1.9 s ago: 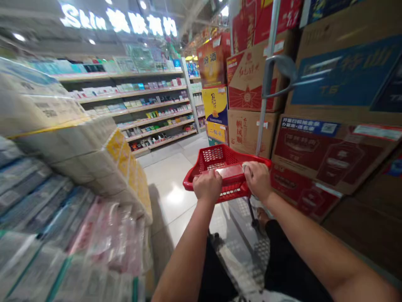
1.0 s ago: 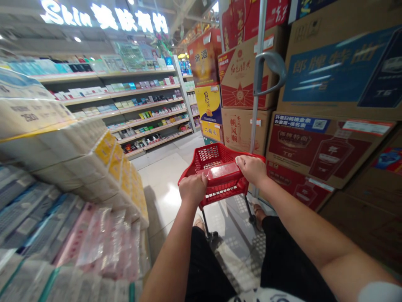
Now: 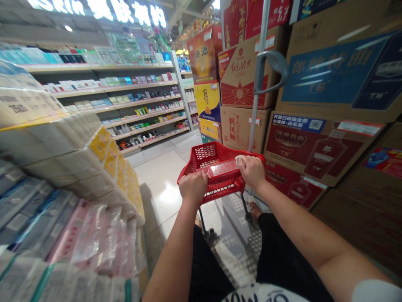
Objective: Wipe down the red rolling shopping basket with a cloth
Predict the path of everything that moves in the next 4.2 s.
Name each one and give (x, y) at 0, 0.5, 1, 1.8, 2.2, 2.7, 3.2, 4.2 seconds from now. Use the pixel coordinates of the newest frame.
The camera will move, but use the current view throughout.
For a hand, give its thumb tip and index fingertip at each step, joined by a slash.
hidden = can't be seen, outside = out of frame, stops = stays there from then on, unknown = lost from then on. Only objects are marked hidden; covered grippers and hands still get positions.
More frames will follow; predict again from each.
small beige cloth: (239, 160) (238, 162) (222, 158) (210, 173) (199, 183) (205, 168) (207, 169) (204, 187)
left hand: (203, 172)/(201, 180) (203, 173)/(200, 181) (205, 171)/(201, 168) (211, 176)/(204, 174) (207, 173)/(204, 167) (207, 170)/(203, 171) (207, 168)/(203, 166) (207, 164)/(203, 175)
right hand: (240, 159)/(238, 159) (237, 160)/(236, 160) (223, 155)/(218, 154) unknown

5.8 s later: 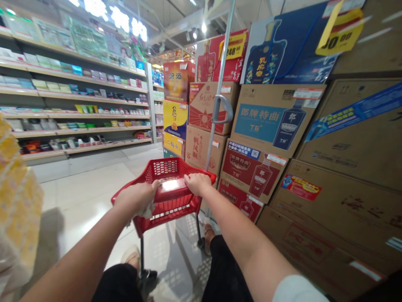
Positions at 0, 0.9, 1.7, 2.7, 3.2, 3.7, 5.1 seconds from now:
small beige cloth: (146, 210) (145, 214) (150, 213) (174, 176) (182, 176) (188, 175) (186, 183)
left hand: (158, 189)/(154, 191) (158, 189)/(154, 192) (162, 189)/(156, 195) (164, 186)/(179, 174) (169, 185)/(164, 185) (171, 184)/(164, 191) (168, 188)/(163, 193)
right hand: (185, 176)/(189, 182) (186, 177)/(189, 184) (189, 179)/(191, 185) (175, 194)/(176, 174) (184, 182)/(184, 180) (189, 181)/(189, 184) (191, 189)/(184, 182)

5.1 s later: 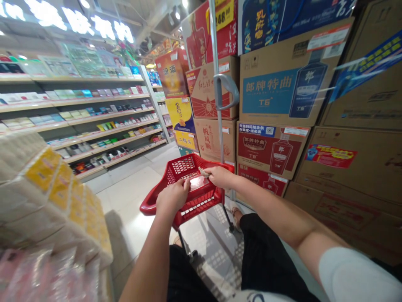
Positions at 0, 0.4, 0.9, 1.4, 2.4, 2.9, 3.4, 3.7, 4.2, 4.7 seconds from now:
red rolling shopping basket: (192, 187) (191, 187) (192, 186) (193, 185) (193, 184) (194, 181) (195, 182) (194, 182) (191, 184) (186, 178)
left hand: (189, 180)/(186, 185) (189, 182)/(189, 183) (189, 179)/(188, 183) (192, 177)/(189, 183) (191, 178)/(187, 183) (192, 176)/(188, 184) (192, 176)/(189, 182) (190, 173)/(187, 180) (186, 173)/(185, 180) (181, 169)/(180, 176)
right hand: (210, 178)/(202, 173) (201, 179)/(202, 179) (206, 174)/(204, 175) (211, 176)/(207, 172) (211, 174)/(209, 172) (212, 172)/(211, 172) (212, 171)/(211, 173) (209, 167)/(208, 168) (205, 166)/(207, 169) (202, 164)/(202, 165)

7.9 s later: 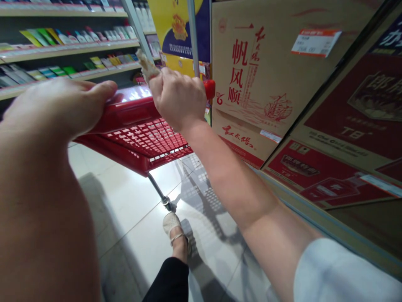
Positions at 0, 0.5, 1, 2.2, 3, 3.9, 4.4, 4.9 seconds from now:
red rolling shopping basket: (141, 122) (139, 126) (145, 132) (160, 234) (215, 222) hidden hidden outside
small beige cloth: (148, 67) (154, 78) (186, 123) (211, 152) (298, 137) (311, 238) (201, 249) (220, 265)
right hand: (157, 69)/(165, 85) (162, 75)/(170, 89) (158, 85)/(176, 97) (227, 169)/(220, 162) (341, 138)/(295, 142) unknown

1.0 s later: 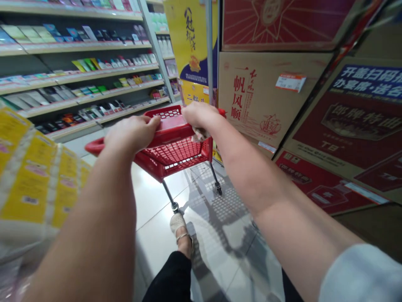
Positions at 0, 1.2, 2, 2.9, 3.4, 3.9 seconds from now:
red rolling shopping basket: (171, 140) (187, 192) (215, 188) (221, 234) (155, 225) (145, 214)
small beige cloth: (199, 134) (215, 153) (262, 147) (253, 187) (208, 188) (217, 214)
left hand: (161, 114)/(149, 124) (173, 175)/(168, 181) (236, 170)/(214, 178) (201, 238)/(195, 226) (137, 221)/(150, 213) (124, 220)/(139, 212)
right hand: (182, 110)/(193, 117) (221, 161)/(220, 160) (276, 148)/(265, 149) (263, 199)/(252, 189) (219, 197)/(211, 178) (190, 166)/(201, 172)

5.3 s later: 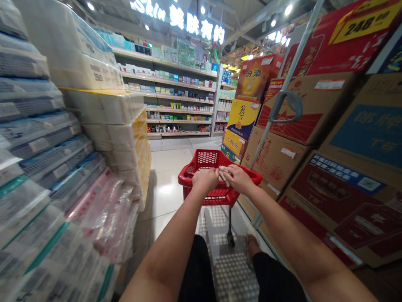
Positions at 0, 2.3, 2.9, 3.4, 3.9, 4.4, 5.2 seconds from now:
small beige cloth: (224, 174) (231, 170) (231, 167) (232, 164) (234, 165) (230, 167) (230, 167)
left hand: (218, 170)/(215, 175) (219, 166)/(212, 173) (218, 163)/(210, 170) (219, 162)/(212, 169) (219, 163)/(211, 171) (216, 163)/(208, 171) (216, 165)/(208, 173)

